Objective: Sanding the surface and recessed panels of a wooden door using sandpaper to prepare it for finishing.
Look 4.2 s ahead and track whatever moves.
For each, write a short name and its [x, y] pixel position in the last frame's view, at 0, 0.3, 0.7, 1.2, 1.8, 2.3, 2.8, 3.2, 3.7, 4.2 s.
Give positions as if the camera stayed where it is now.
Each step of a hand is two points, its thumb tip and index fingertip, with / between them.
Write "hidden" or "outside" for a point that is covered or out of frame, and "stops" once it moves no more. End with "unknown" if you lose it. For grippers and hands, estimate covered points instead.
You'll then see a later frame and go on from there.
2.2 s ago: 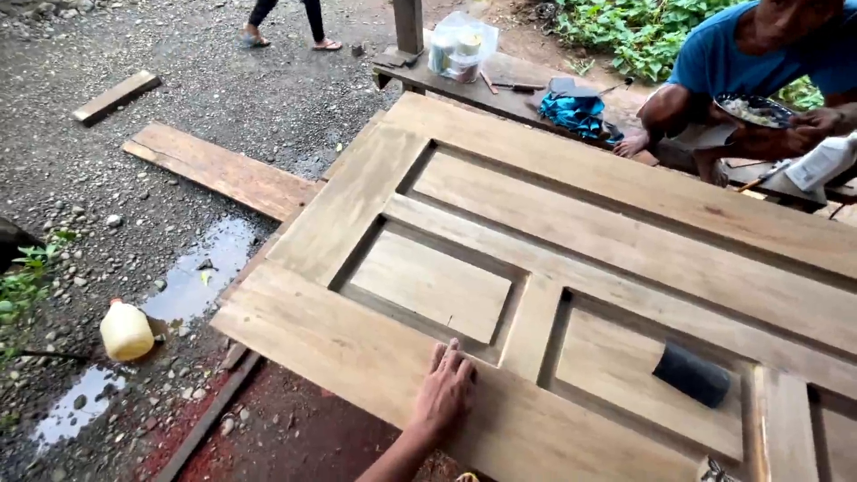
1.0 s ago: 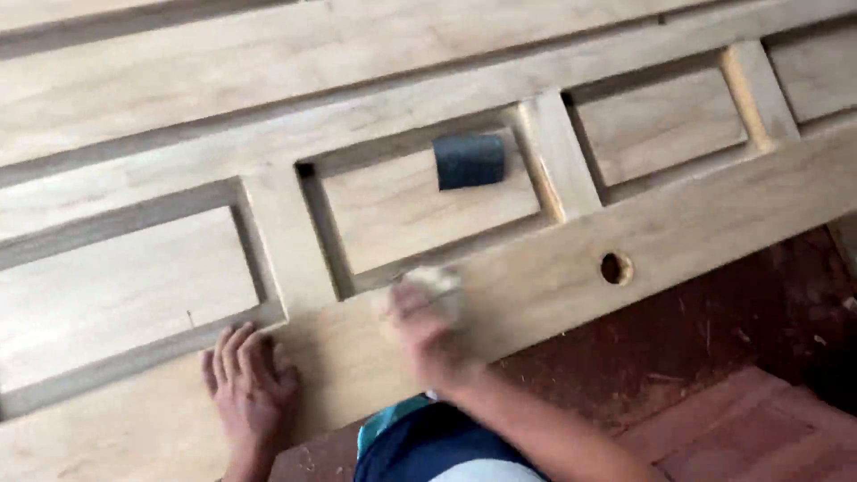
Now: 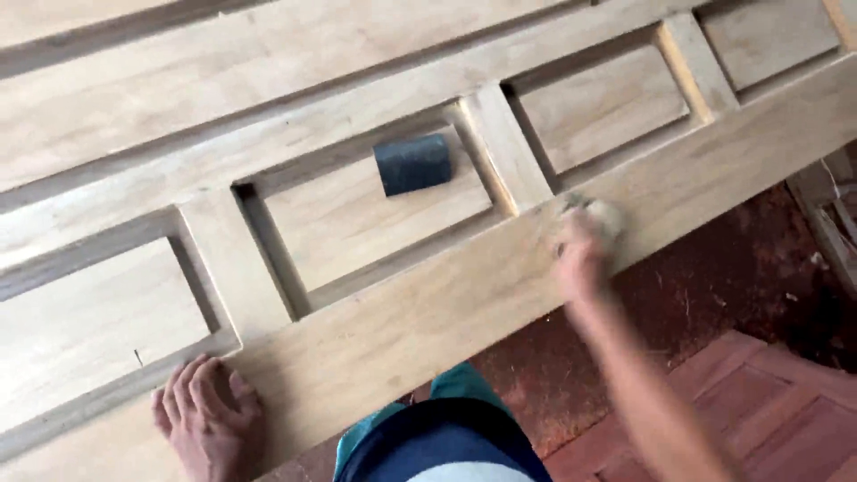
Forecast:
sandpaper sheet with cream printed backing: [589, 224] [553, 257] [581, 266] [466, 340] [738, 197] [610, 231] [754, 157] [722, 173] [579, 232] [635, 196]
left hand: [235, 376]/[213, 363] [236, 378]/[208, 358] [235, 378]/[211, 357] [235, 374]/[213, 354] [450, 316]/[407, 280] [525, 286]/[496, 246] [519, 283]/[494, 246] [515, 278]/[494, 246] [515, 277]/[494, 246] [509, 276]/[489, 247]
right hand: [553, 244]/[552, 224] [539, 266]/[517, 257] [549, 286]/[543, 271] [480, 350]/[465, 325] [702, 214]/[698, 200] [615, 244]/[612, 217] [601, 251]/[582, 233] [682, 193]/[676, 181] [602, 246]/[589, 219] [654, 227]/[643, 204]

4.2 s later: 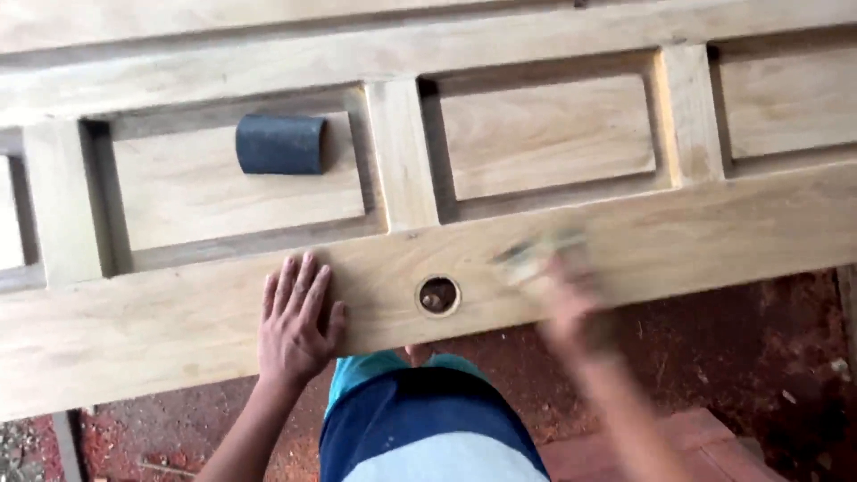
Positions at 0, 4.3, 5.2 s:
sandpaper sheet with cream printed backing: [541, 257] outside outside
left hand: [341, 306]/[327, 269] [748, 177]/[752, 152] [814, 127]/[801, 79]
right hand: [551, 298]/[543, 269] outside outside

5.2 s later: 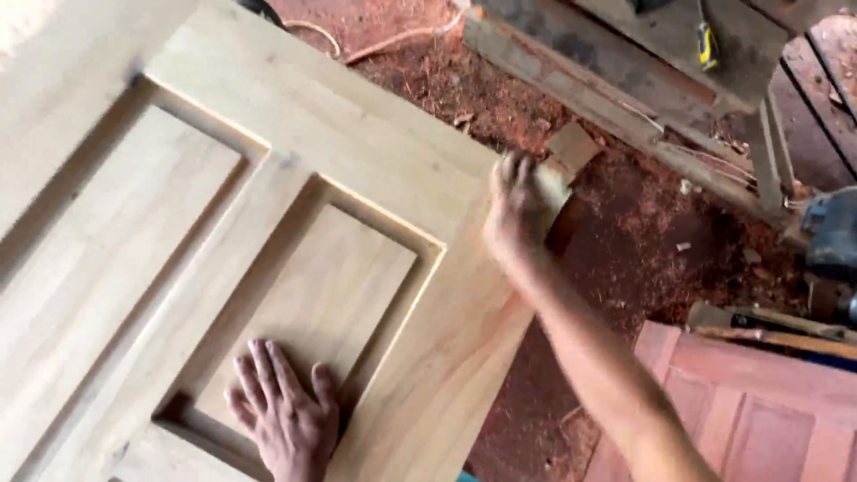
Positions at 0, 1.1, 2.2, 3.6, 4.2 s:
sandpaper sheet with cream printed backing: [536, 191] [554, 208] [559, 250] outside outside
left hand: [322, 370]/[267, 345] [315, 375]/[261, 350] [349, 463]/[324, 426] outside outside
right hand: [513, 188]/[511, 150] [533, 207]/[530, 172] [547, 271]/[541, 256] outside outside

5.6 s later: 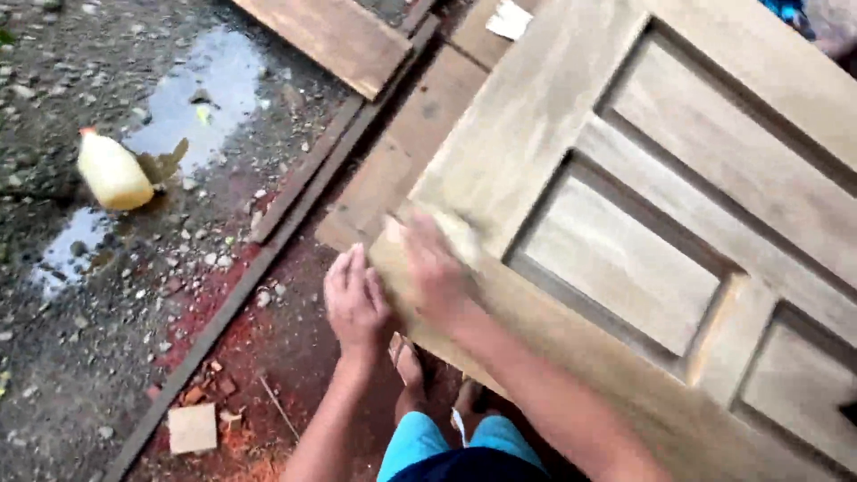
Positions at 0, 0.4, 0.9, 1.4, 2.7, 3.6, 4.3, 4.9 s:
sandpaper sheet with cream printed backing: [439, 238] [645, 405] [746, 458] [830, 473] [655, 385] outside [805, 398] [746, 383]
left hand: [371, 271]/[358, 247] [489, 337]/[495, 303] [746, 460]/[719, 405] [480, 286]/[434, 246] [599, 353]/[601, 321] outside/[802, 468] [712, 403]/[716, 380] [699, 301]/[692, 266]
right hand: [400, 263]/[401, 227] [652, 427]/[646, 405] [741, 440]/[721, 447] [792, 479]/[803, 451] [638, 390]/[625, 357] outside [804, 405]/[806, 386] [721, 386]/[709, 364]

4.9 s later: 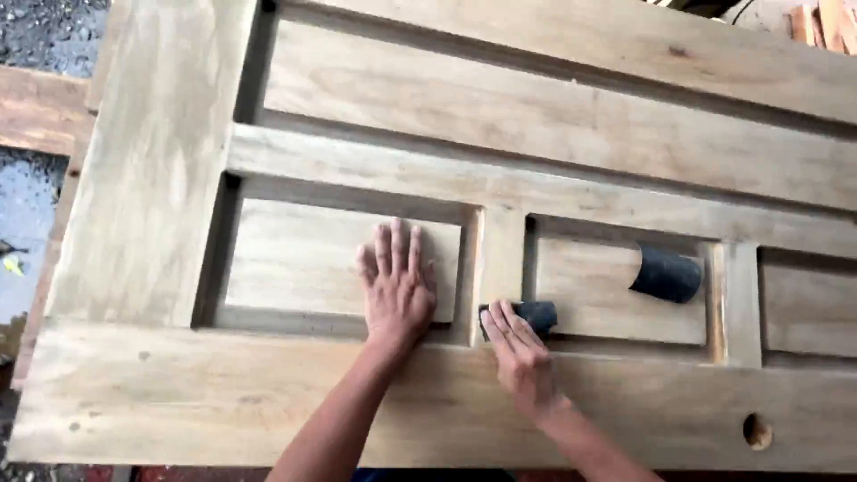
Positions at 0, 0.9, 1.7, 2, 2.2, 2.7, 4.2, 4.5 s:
sandpaper sheet with cream printed backing: [520, 319] [521, 258] [519, 325] [514, 332] [516, 368] [542, 254] [512, 333] [515, 343]
right hand: [498, 334]/[482, 316] [490, 265]/[482, 247] [495, 338]/[482, 323] [489, 345]/[474, 332] [508, 381]/[482, 368] [518, 255]/[510, 239] [489, 346]/[472, 334] [492, 356]/[476, 339]

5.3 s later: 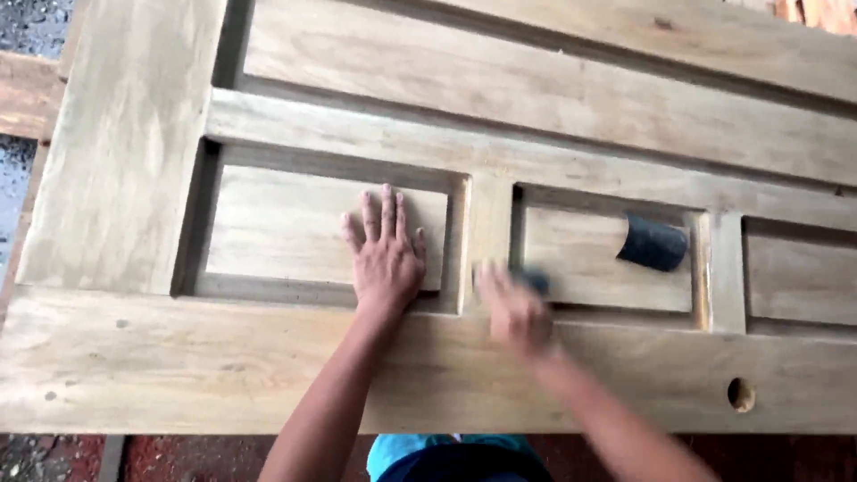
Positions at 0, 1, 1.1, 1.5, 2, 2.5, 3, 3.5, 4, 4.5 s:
sandpaper sheet with cream printed backing: [516, 281] [530, 317] [554, 325] [643, 357] [708, 302] [714, 280] [704, 273] [704, 232] [709, 275] [707, 261]
curled dark sandpaper piece: [653, 242] [653, 242] [641, 228] [759, 236] outside outside stops
left hand: [422, 233]/[399, 197] [514, 290]/[521, 270] [534, 299]/[552, 286] [628, 327]/[637, 323] [709, 275]/[706, 265] [730, 299]/[751, 278] [713, 295]/[742, 266] [720, 249]/[741, 228] [719, 297]/[748, 275] [722, 282]/[745, 258]
right hand: [489, 290]/[480, 270] [615, 259]/[623, 229] [627, 247]/[644, 209] [758, 238]/[762, 217] [842, 258]/outside outside outside outside outside outside

